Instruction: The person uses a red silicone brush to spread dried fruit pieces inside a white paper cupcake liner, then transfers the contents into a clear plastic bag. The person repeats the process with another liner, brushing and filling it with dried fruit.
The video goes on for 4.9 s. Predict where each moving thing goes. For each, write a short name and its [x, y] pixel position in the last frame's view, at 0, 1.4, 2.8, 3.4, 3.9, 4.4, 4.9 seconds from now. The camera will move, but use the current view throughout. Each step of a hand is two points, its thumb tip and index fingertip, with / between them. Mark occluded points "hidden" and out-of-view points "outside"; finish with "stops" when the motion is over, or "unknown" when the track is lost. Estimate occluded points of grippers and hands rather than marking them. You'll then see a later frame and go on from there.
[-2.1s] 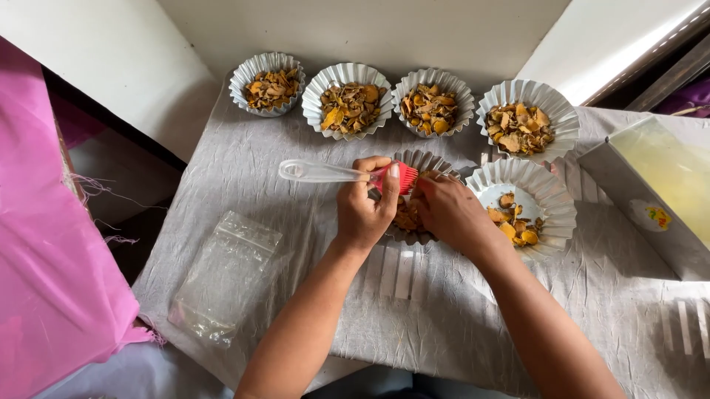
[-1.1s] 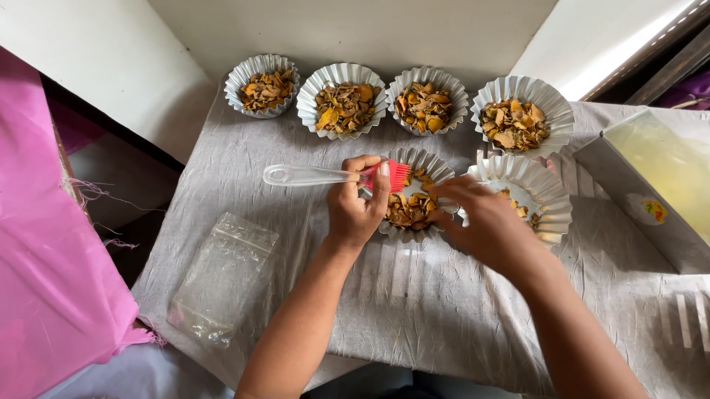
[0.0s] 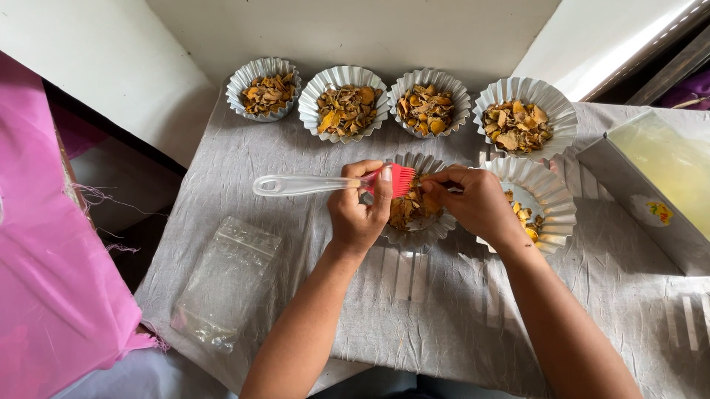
red silicone brush with clear handle: [334, 183] [332, 167] [328, 172] [333, 174] [339, 169] [338, 169] [317, 185]
right hand: [425, 185]/[426, 182] [488, 193]/[486, 186] [439, 204]/[440, 186] [417, 190]/[413, 180] [518, 216]/[515, 202] [402, 216]/[405, 206] [424, 179]/[423, 166]

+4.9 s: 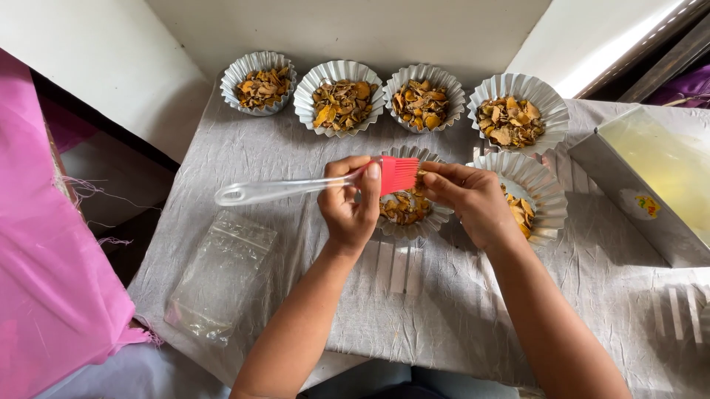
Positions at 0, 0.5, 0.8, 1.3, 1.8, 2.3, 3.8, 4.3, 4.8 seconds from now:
red silicone brush with clear handle: [318, 184] [336, 172] [329, 170] [325, 169] [328, 172] [350, 183] [337, 168] [336, 167] [317, 171]
bunch of dried fruit pieces: [405, 207] [405, 207] [405, 207] [405, 207] [405, 207] [405, 207] [432, 181] [513, 213] [513, 213]
left hand: [377, 170]/[371, 163] [384, 166]/[377, 161] [382, 168]/[376, 159] [377, 163]/[368, 158] [383, 166]/[376, 162] [404, 175]/[394, 167] [386, 167]/[381, 164] [387, 168]/[380, 159] [368, 157]/[358, 150]
right hand: [425, 178]/[424, 165] [437, 185]/[432, 172] [507, 227]/[512, 207] [400, 215]/[406, 195] [418, 191]/[419, 179] [449, 193]/[452, 180] [436, 179]/[434, 175] [510, 210]/[504, 198] [401, 214]/[396, 182]

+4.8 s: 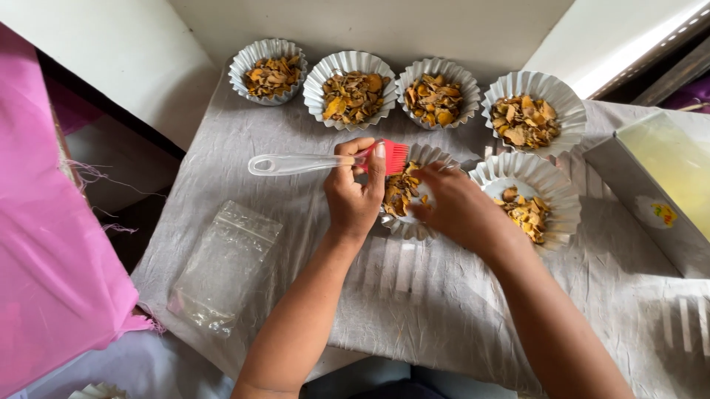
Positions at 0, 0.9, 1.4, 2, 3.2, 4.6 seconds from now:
red silicone brush with clear handle: [330, 161] [350, 161] [339, 157] [350, 152] [344, 148] [350, 150]
left hand: [382, 149]/[372, 141] [405, 163]/[400, 159] [395, 155]/[389, 152] [399, 159]/[392, 153] [388, 152]/[382, 147] [392, 156]/[385, 153]
right hand: [412, 208]/[407, 176] [431, 195]/[431, 185] [446, 181]/[446, 177] [490, 207]/[499, 182] [424, 199]/[422, 191] [410, 206]/[411, 202]

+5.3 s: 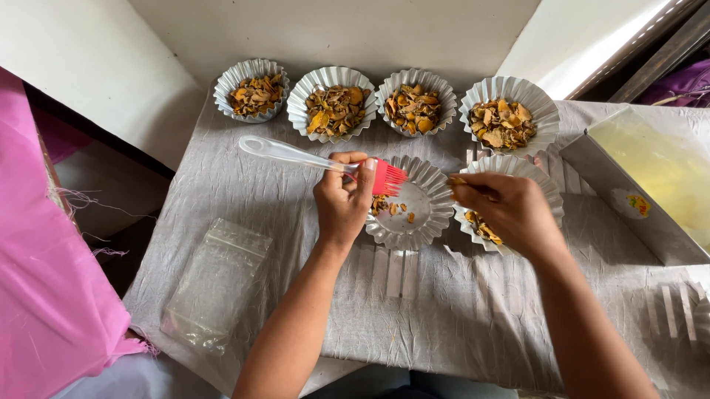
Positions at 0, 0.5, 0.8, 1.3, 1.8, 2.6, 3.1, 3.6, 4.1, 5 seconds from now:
red silicone brush with clear handle: [323, 163] [326, 163] [326, 162] [317, 162] [305, 166] [315, 168] [322, 162] [320, 161] [320, 161] [325, 167]
left hand: [372, 163]/[365, 162] [365, 162]/[361, 157] [367, 162]/[360, 155] [357, 160]/[349, 155] [353, 159]/[347, 154] [362, 166]/[360, 163] [359, 162]/[355, 160] [358, 162]/[353, 160] [361, 163]/[356, 162] [369, 168]/[368, 165]
right hand: [456, 197]/[458, 185] [414, 223]/[407, 223] [397, 206]/[394, 203] [377, 217]/[384, 204] [397, 205]/[392, 195] [523, 196]/[517, 187] [390, 210]/[390, 205] [388, 229]/[385, 219] [378, 220]/[385, 216] [509, 216]/[510, 205]

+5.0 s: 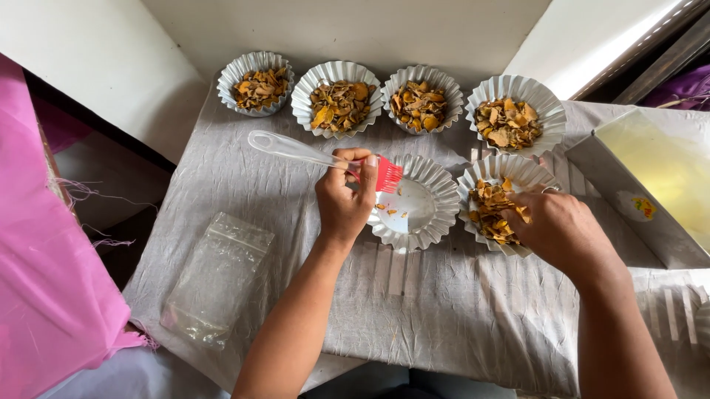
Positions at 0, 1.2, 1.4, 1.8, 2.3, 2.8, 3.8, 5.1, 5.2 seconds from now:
right hand: [509, 213]/[511, 202] [392, 218]/[388, 210] [385, 227]/[385, 212] [378, 219]/[383, 218] [388, 218]/[388, 221] [375, 214]/[384, 217] [375, 217]/[385, 216] [392, 230]/[387, 225] [380, 234]/[378, 228]

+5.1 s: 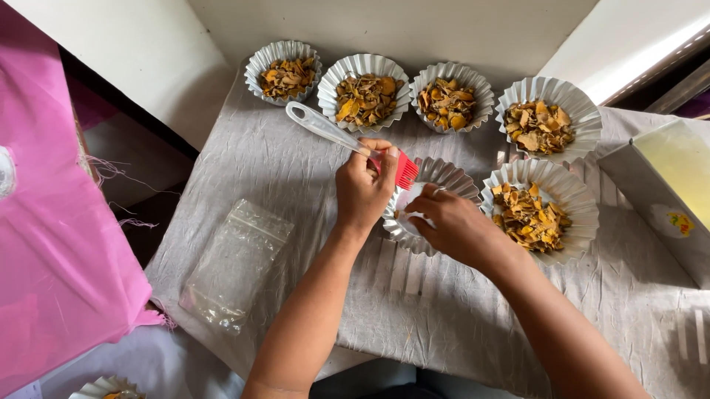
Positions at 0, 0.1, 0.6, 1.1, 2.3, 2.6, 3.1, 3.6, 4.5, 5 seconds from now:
red silicone brush with clear handle: [352, 142] [348, 142] [352, 144] [364, 144] [369, 153] [350, 159] [381, 64] [405, 80] [416, 84] [416, 84]
fluted silver cupcake liner: [432, 206] [432, 206] [427, 208] [430, 208] [426, 192] [414, 181] stops
clear plastic zip bag: [236, 266] [236, 266] [236, 266] [236, 266] [236, 266] [236, 266] [236, 266] [236, 266] [356, 326] [662, 308]
left hand: [393, 152]/[389, 152] [390, 153]/[387, 152] [394, 154]/[391, 151] [395, 153]/[391, 153] [397, 147]/[394, 147] [361, 142]/[370, 139] [356, 83]/[359, 85] [378, 92]/[380, 74] [350, 339]/[383, 292] [552, 304]/[582, 263]
right hand: [413, 221]/[407, 216] [400, 224]/[398, 219] [395, 224]/[404, 218] [408, 223]/[412, 223] [438, 237]/[443, 232] [444, 242]/[440, 225] [424, 254]/[420, 244] [419, 254]/[415, 241] [472, 283]/[472, 254] [561, 382]/[592, 237]

